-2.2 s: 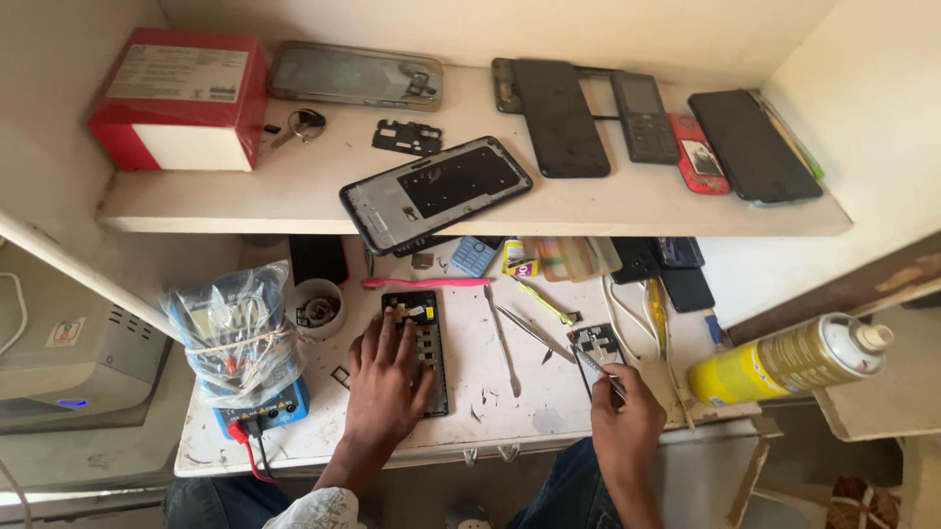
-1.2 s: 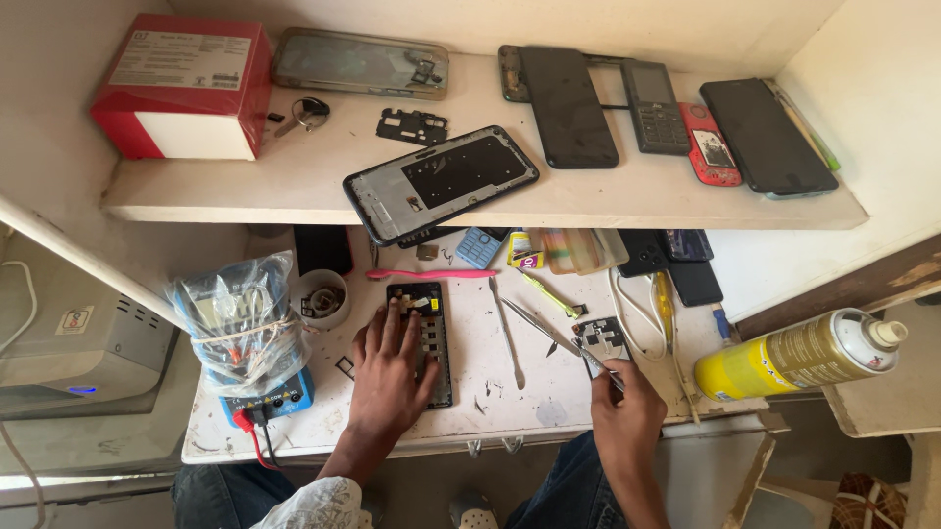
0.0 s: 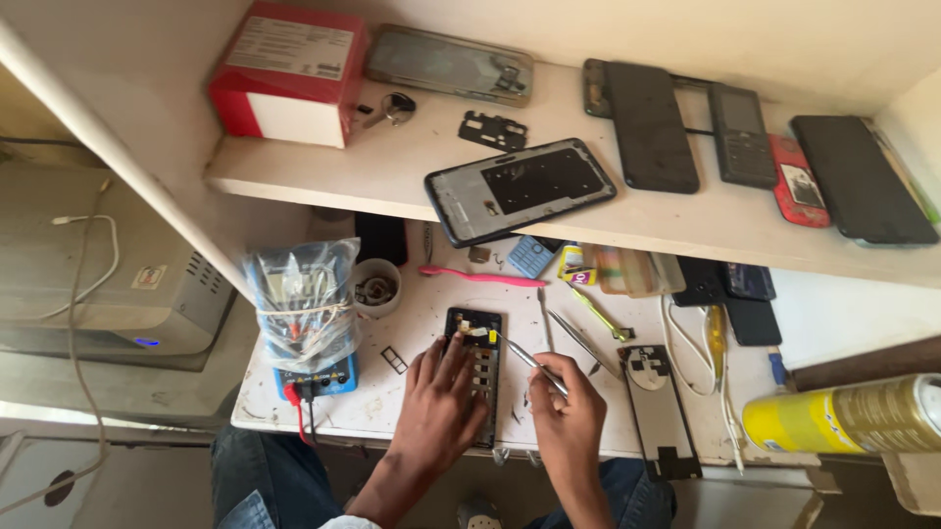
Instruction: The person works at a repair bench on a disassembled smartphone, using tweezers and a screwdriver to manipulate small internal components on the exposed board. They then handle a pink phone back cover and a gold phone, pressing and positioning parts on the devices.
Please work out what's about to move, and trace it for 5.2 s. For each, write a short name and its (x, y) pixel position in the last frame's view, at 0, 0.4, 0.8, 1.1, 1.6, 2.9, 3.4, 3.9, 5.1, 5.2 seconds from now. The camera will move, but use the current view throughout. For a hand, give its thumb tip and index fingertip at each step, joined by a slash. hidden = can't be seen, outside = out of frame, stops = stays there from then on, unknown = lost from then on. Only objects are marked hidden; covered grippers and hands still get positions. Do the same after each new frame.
silver precision screwdriver: (540, 370) (509, 349) (505, 347) (501, 342) (492, 341) (512, 358) (487, 321) (481, 316) stops
left hand: (480, 398)/(470, 352) (482, 404)/(470, 356) (485, 407)/(466, 351) (485, 406)/(464, 347) (487, 408)/(468, 348) (475, 358)/(457, 318) stops
right hand: (532, 372)/(535, 360) (509, 358)/(511, 346) (507, 357)/(509, 343) (502, 349)/(504, 335) (492, 347)/(493, 331) (512, 363)/(514, 347) (493, 330)/(489, 314) stops

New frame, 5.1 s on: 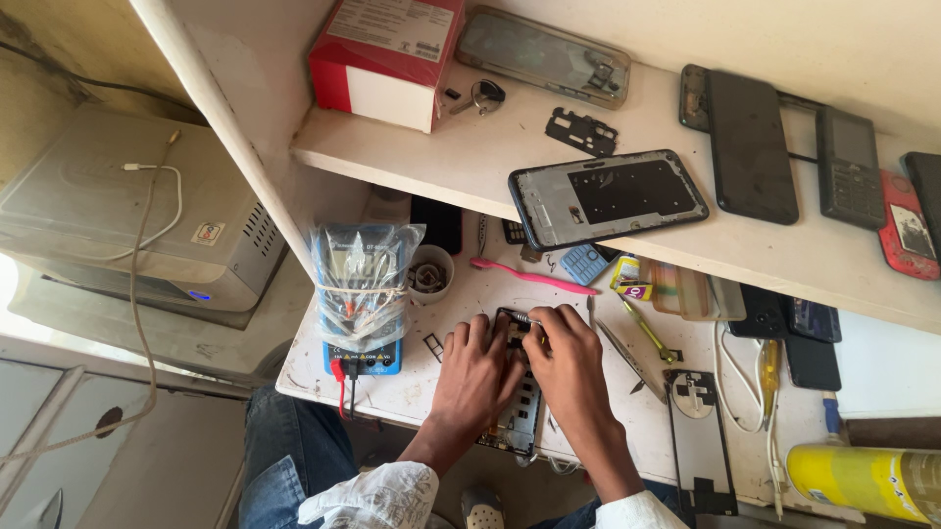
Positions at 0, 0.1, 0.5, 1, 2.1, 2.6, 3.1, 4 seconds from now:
silver precision screwdriver: (526, 317) (526, 317) (526, 317) (513, 308) hidden hidden (505, 298) (496, 291)
right hand: (534, 330)/(533, 313) (533, 330)/(533, 312) (530, 329)/(529, 312) (535, 309)/(531, 305) (515, 292)/(502, 282) (517, 297)/(505, 282) (514, 293)/(502, 276) (500, 294)/(510, 285)

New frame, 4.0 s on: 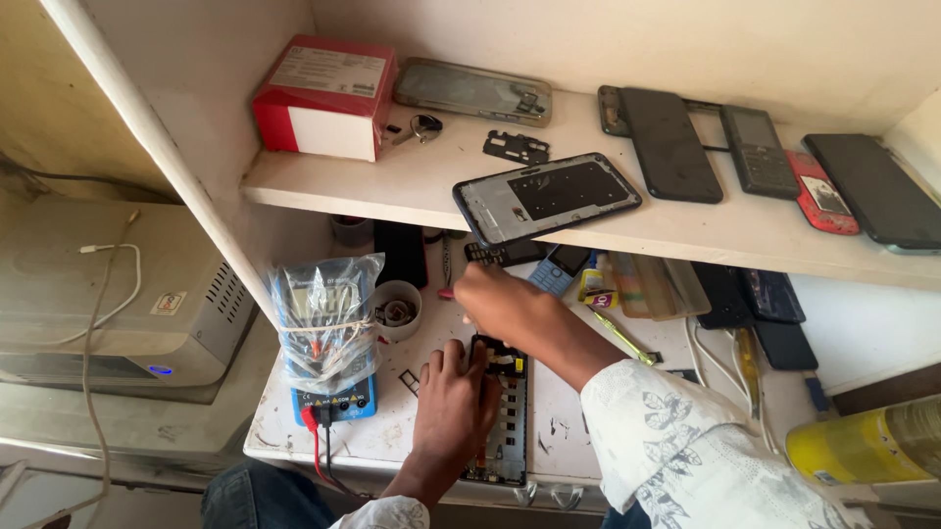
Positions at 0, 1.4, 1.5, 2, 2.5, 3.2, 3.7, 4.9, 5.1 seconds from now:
silver precision screwdriver: (468, 319) hidden hidden hidden hidden (539, 308) (558, 402) stops
left hand: (490, 382)/(479, 343) (494, 384)/(481, 350) (494, 385)/(483, 348) (493, 382)/(480, 344) (492, 381)/(481, 342) (492, 379)/(485, 345) (484, 379)/(485, 365) (496, 403)/(498, 385) (500, 409)/(510, 377)
right hand: (472, 321)/(481, 312) (490, 325)/(492, 318) (488, 326)/(491, 323) (486, 315)/(486, 310) (492, 317)/(492, 317) (525, 305)/(532, 306) (561, 419)/(562, 399) (555, 433)/(561, 399) (555, 435)/(561, 399)

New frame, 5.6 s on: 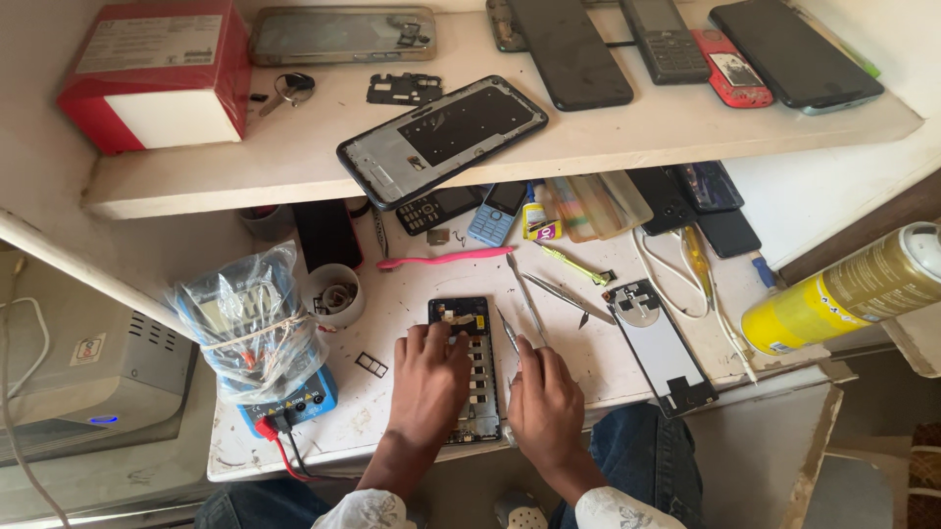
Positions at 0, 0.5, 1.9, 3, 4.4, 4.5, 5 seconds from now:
right hand: (521, 374)/(522, 338) (521, 376)/(521, 338) (519, 367)/(523, 334) (662, 390)/(712, 360) (643, 395)/(687, 357) (642, 395)/(679, 364) (637, 393)/(660, 378)

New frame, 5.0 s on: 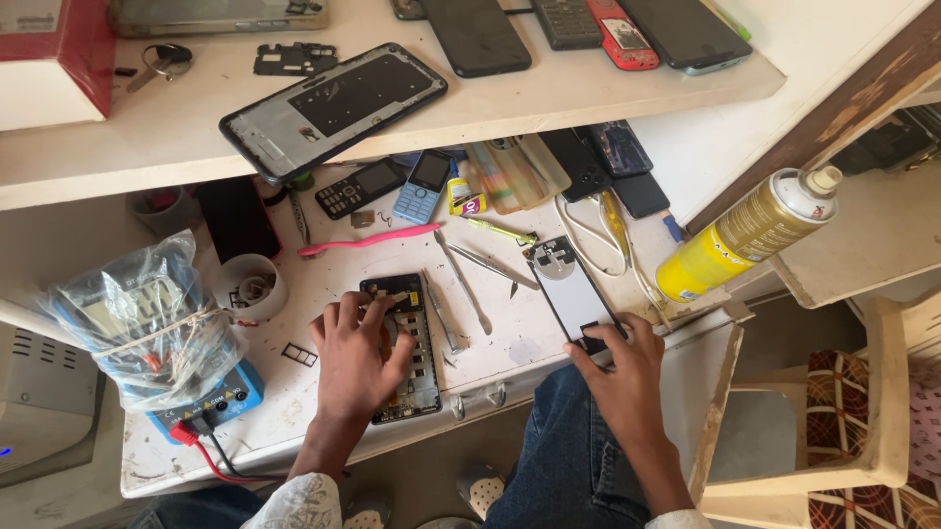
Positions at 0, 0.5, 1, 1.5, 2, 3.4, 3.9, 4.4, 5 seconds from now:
silver precision screwdriver: (441, 314) (441, 314) (441, 314) (441, 314) (441, 314) (441, 314) (441, 314) (441, 306) (417, 294)
black and light gray phone back panel: (573, 295) (572, 296) (568, 293) (553, 292) stops
left hand: (405, 337)/(390, 300) (405, 336)/(389, 298) (406, 335)/(390, 298) (400, 334)/(387, 299) (378, 322)/(363, 304) (380, 322)/(367, 302) (363, 330)/(362, 296) (348, 319)/(341, 289) (455, 349)/(407, 306)
right hand: (568, 352)/(587, 335) (568, 351)/(587, 337) (572, 331)/(594, 311) (496, 257)/(494, 252) (494, 236)/(499, 231) (423, 309)/(418, 300) (445, 329)/(469, 326) (453, 318)/(469, 319) (442, 290)/(442, 280)

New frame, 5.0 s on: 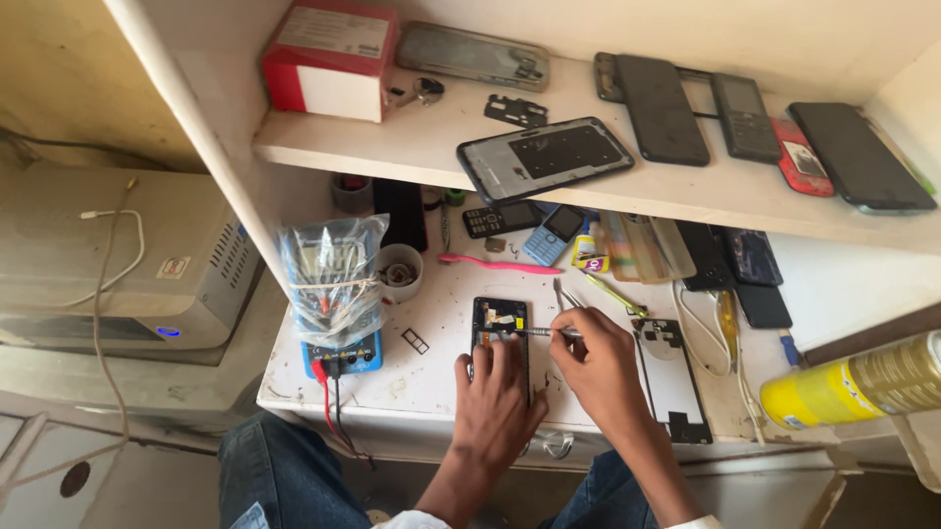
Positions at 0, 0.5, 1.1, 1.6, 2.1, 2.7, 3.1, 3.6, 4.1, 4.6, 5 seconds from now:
silver precision screwdriver: (547, 332) (532, 328) (526, 328) (523, 321) (503, 322) (500, 320) (512, 320) stops
right hand: (553, 335)/(557, 326) (543, 340)/(546, 326) (538, 340)/(543, 324) (530, 312)/(539, 311) (512, 323)/(517, 311) (508, 321)/(514, 305) (516, 315)/(529, 317) (512, 314)/(534, 314) (516, 316)/(532, 317) (516, 311)/(543, 317) (509, 315)/(524, 316)

